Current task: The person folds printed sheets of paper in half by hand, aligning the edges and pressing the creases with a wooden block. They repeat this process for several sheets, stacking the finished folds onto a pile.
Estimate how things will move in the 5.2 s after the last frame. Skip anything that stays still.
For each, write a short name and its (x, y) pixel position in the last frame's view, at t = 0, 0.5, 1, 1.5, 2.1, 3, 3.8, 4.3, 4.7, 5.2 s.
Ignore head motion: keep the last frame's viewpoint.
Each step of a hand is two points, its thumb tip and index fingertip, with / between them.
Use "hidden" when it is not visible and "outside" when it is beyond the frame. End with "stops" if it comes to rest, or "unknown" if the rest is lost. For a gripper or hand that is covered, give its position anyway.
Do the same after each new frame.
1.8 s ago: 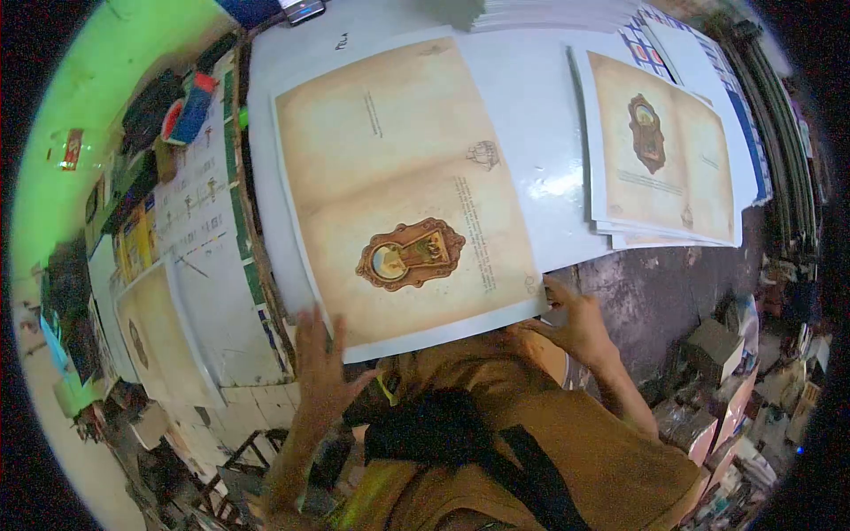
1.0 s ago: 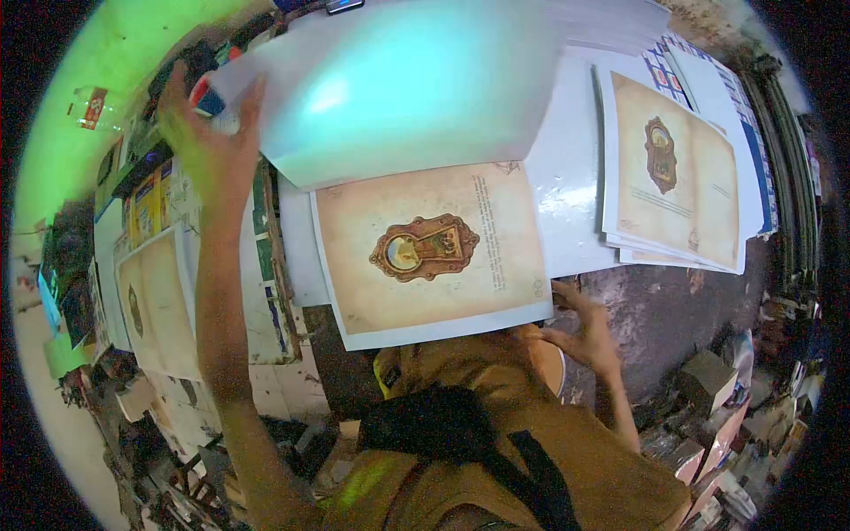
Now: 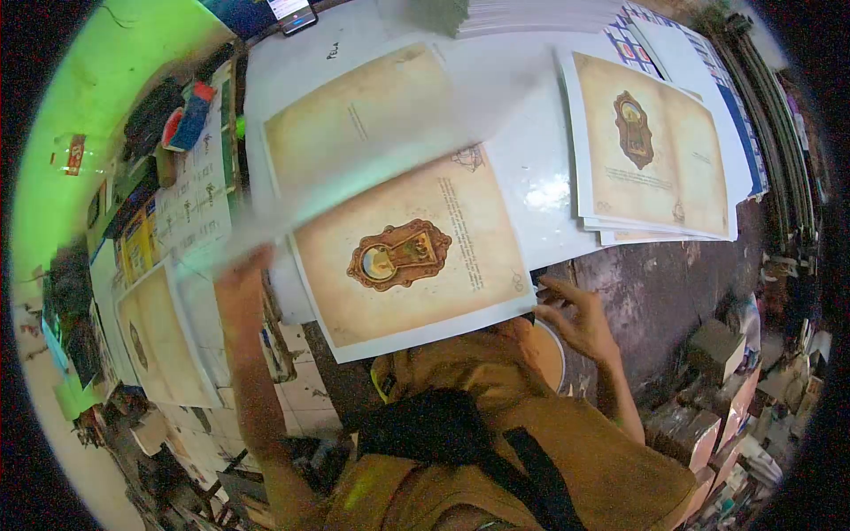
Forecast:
bundle of printed sheets with keyhole picture: (388, 183) (386, 192) (387, 194) (385, 192) (382, 192) (418, 249) (410, 246) (410, 246) (410, 243) (389, 164)
left hand: (268, 244)/(262, 222) (354, 370)/(315, 344) (348, 371)/(327, 344) (348, 368)/(328, 347) (336, 335)/(329, 330) (334, 395)/(333, 386) (325, 309)/(314, 267) (322, 299)/(316, 269) (319, 289)/(314, 268) (322, 238)/(293, 270)
right hand: (543, 307)/(545, 285) (547, 290)/(550, 309) (517, 331)/(537, 281) (517, 325)/(530, 280) (526, 283)/(519, 283) (547, 266)/(544, 234) (531, 235)/(521, 212) (532, 233)/(523, 212) (526, 234)/(520, 208) (494, 179)/(518, 130)

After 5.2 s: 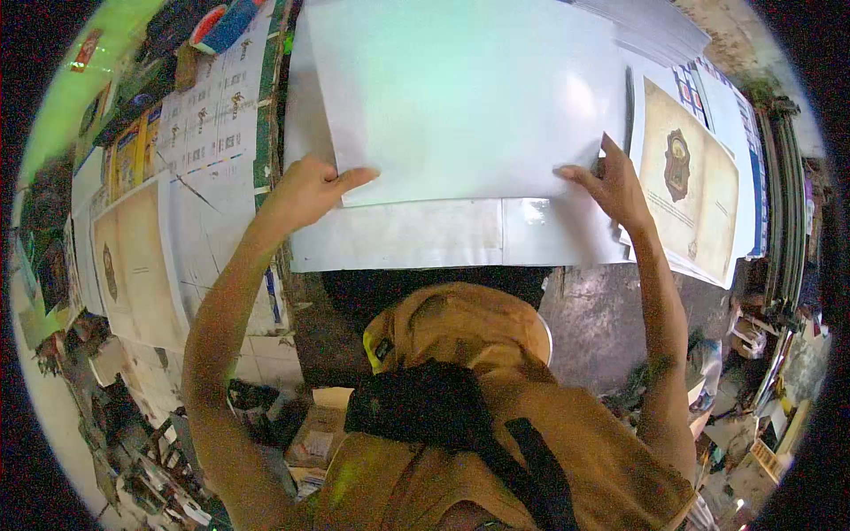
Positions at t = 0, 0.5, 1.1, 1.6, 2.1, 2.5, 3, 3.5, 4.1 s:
bundle of printed sheets with keyhole picture: (467, 119) (453, 120) (451, 119) (466, 125) (463, 121) (454, 115) (473, 119) (463, 117) (501, 125)
left hand: (370, 177)/(323, 207) (371, 178)/(324, 209) (354, 117)/(309, 115) (408, 109)/(391, 72) (445, 133)/(430, 93) (468, 203)/(479, 168) (483, 180)/(484, 141) (465, 125)/(451, 88) (465, 126)/(450, 92)
right hand: (563, 168)/(591, 130) (418, 141)/(454, 37) (396, 137)/(425, 77) (451, 93)/(455, 59) (480, 105)/(493, 53) (492, 95)/(516, 21) (498, 131)/(517, 88) (491, 139)/(512, 90) (499, 221)/(502, 101)

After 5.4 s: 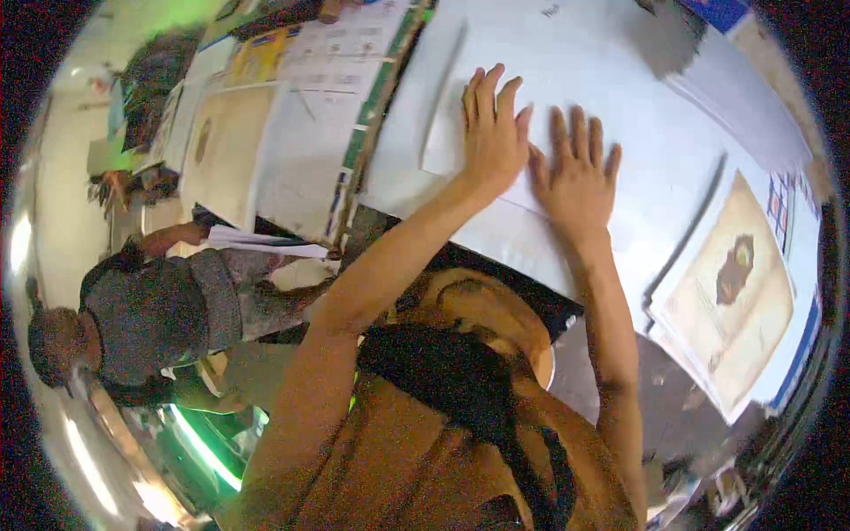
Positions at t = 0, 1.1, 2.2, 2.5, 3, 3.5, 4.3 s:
bundle of printed sheets with keyhole picture: (531, 139) (555, 129) (601, 164) (601, 153) (616, 151) (632, 171) (559, 114)
left hand: (525, 111)/(517, 80) (483, 85)/(446, 46) (573, 138)/(563, 102) (581, 141)/(571, 106) (593, 134)/(586, 92) (623, 189)/(630, 150) (443, 40)/(459, 59)
right hand: (539, 148)/(561, 112) (543, 150)/(561, 115) (580, 261)/(639, 132) (577, 362)/(698, 210) (603, 221)/(648, 191) (596, 304)/(600, 295) (604, 312)/(608, 305)

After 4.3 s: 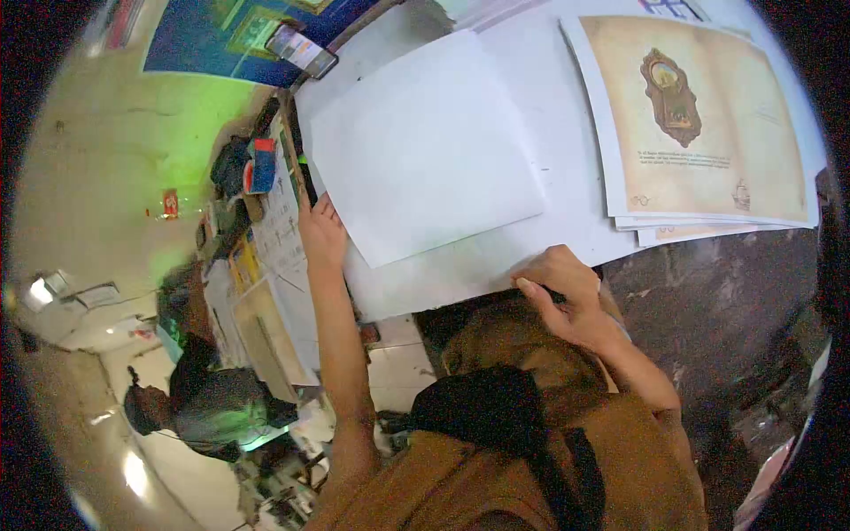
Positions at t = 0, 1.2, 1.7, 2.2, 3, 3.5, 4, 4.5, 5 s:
bundle of printed sheets with keyhole picture: (422, 153) (428, 200) (357, 200) (340, 187) (304, 228) (310, 179) (312, 194) (330, 184) (244, 236)
left hand: (303, 195)/(332, 188) (302, 107)/(313, 101) (244, 253)/(229, 237) (266, 288)/(264, 276) (223, 274)/(227, 253) (240, 274)/(243, 261) (238, 306)/(225, 296) (257, 192)/(227, 172) (134, 319)/(145, 306)
right hand: (523, 286)/(520, 278) (592, 367)/(612, 320) (659, 186)/(667, 166) (634, 210)/(618, 210) outside/(501, 8) (540, 45)/(534, 48) (556, 99)/(562, 81) (556, 110)/(561, 107) (459, 274)/(490, 202)

